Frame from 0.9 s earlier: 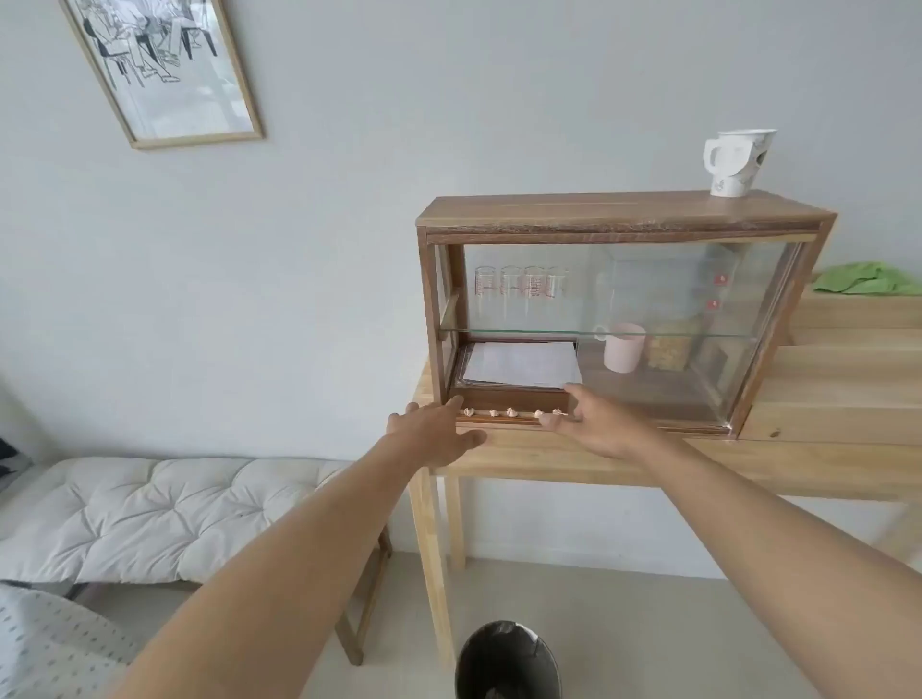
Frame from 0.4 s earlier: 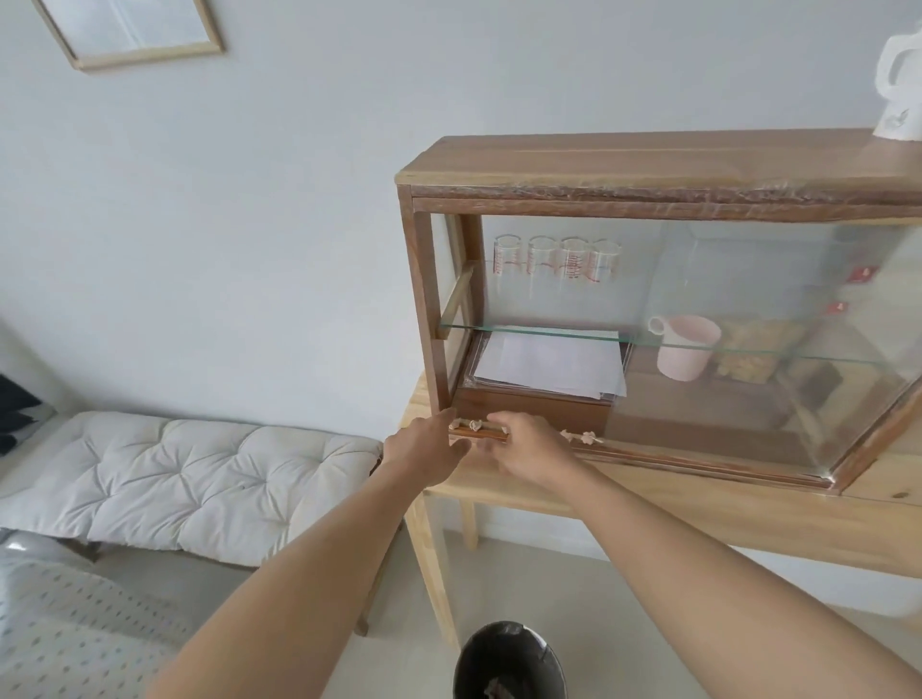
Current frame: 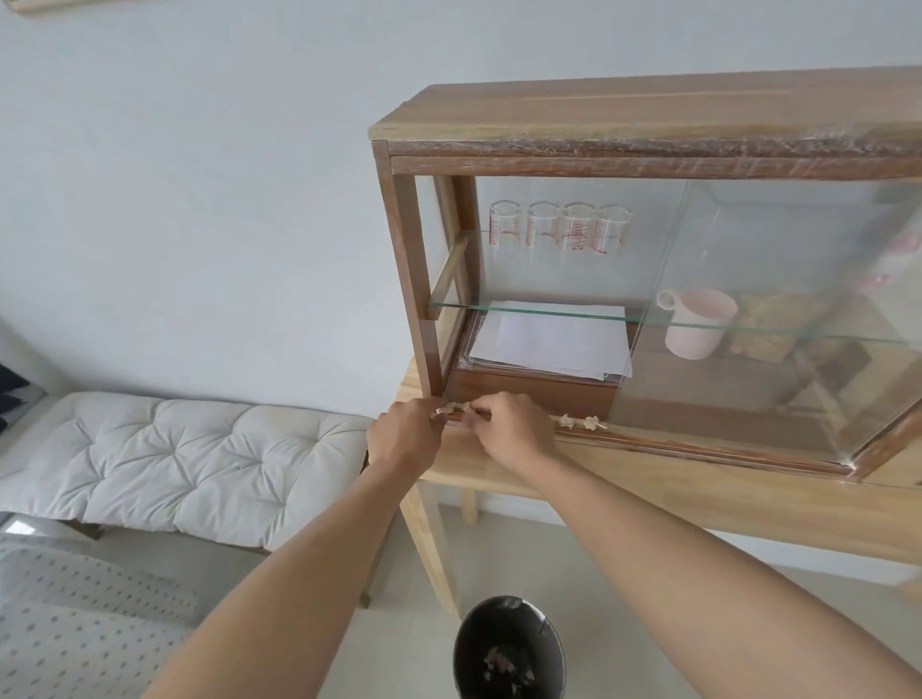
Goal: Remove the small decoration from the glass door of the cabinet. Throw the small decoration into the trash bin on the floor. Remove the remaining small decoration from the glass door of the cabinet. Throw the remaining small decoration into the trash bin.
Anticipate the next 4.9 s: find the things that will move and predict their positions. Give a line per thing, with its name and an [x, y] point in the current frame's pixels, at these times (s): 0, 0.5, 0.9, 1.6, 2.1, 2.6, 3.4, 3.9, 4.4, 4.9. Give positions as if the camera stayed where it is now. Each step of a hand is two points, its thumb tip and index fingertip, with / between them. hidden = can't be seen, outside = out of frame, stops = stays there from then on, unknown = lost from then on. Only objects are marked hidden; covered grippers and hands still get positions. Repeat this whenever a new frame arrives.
small pale pink flower decoration: [448, 409] [425, 433] [409, 538] [488, 629] hidden hidden hidden hidden hidden hidden
small pale pink flower decoration: [467, 408] [492, 433] [522, 545] [507, 648] hidden hidden hidden hidden hidden hidden
small pale pink flower decoration: [528, 416] [528, 416] [528, 416] [528, 416] [528, 416] [528, 416] [532, 422] [548, 533] [536, 628] hidden
left hand: [442, 409]/[447, 399] [437, 423]/[442, 419] [436, 525]/[441, 518] [469, 620]/[476, 604] [488, 558]/[487, 527] [491, 447]/[492, 420] [500, 419]/[501, 419] [481, 521]/[482, 517] [484, 590]/[486, 588] [484, 565]/[481, 547]
right hand: [468, 410]/[468, 410] [494, 433]/[495, 445] [521, 546]/[523, 559] [534, 630]/[535, 634] [543, 564]/[547, 557] [550, 450]/[551, 445] [532, 422]/[531, 427] [547, 531]/[547, 533] [533, 628]/[534, 634] [539, 598]/[545, 595]

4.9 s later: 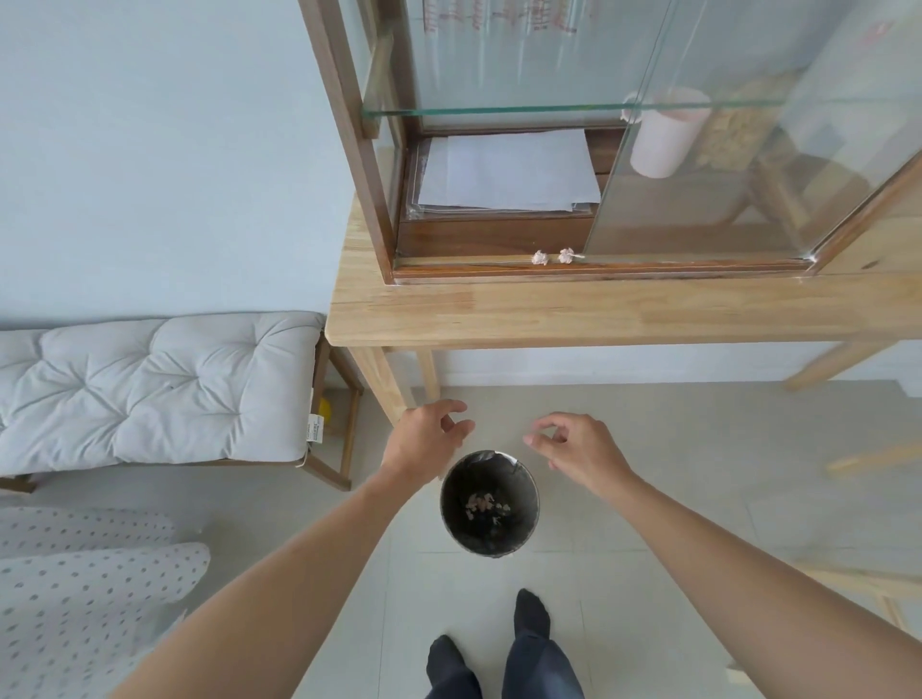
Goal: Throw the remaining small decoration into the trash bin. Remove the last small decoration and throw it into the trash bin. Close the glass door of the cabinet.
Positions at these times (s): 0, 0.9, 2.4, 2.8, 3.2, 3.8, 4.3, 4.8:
small pale pink flower decoration: [540, 258] [540, 258] [477, 433] [486, 478] hidden hidden hidden hidden
small pale pink flower decoration: [566, 255] [566, 255] [529, 441] [515, 479] hidden hidden hidden hidden
sliding glass cabinet door: [746, 115] [746, 115] [746, 115] [746, 115] [746, 115] [797, 103] [693, 117] [522, 121]
left hand: [468, 418]/[462, 403] [522, 272]/[514, 248] [487, 426]/[486, 423] [491, 446]/[485, 428] [471, 383]/[462, 362] [416, 265]/[341, 175] [425, 268]/[341, 162] [417, 274]/[342, 164]
right hand: [526, 435]/[530, 432] [559, 267]/[559, 252] [528, 438]/[527, 438] [526, 456]/[530, 437] [541, 381]/[546, 368] [683, 186]/[755, 47] [619, 181]/[652, 24] [483, 184]/[459, 27]

